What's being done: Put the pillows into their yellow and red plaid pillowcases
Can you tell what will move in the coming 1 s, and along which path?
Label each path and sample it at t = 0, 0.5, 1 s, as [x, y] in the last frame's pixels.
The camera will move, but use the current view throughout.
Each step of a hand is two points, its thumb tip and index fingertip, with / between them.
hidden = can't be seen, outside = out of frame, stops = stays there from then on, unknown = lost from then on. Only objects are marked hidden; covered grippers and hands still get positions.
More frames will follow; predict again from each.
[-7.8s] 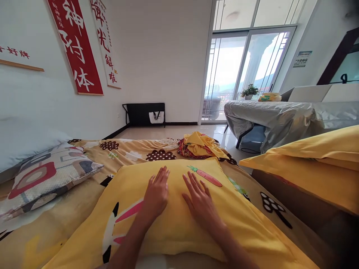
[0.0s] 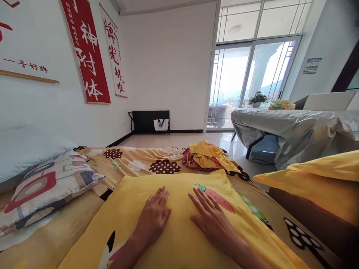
right hand: [197, 220]/[194, 197] [247, 256]/[240, 229] [225, 209]/[221, 197]

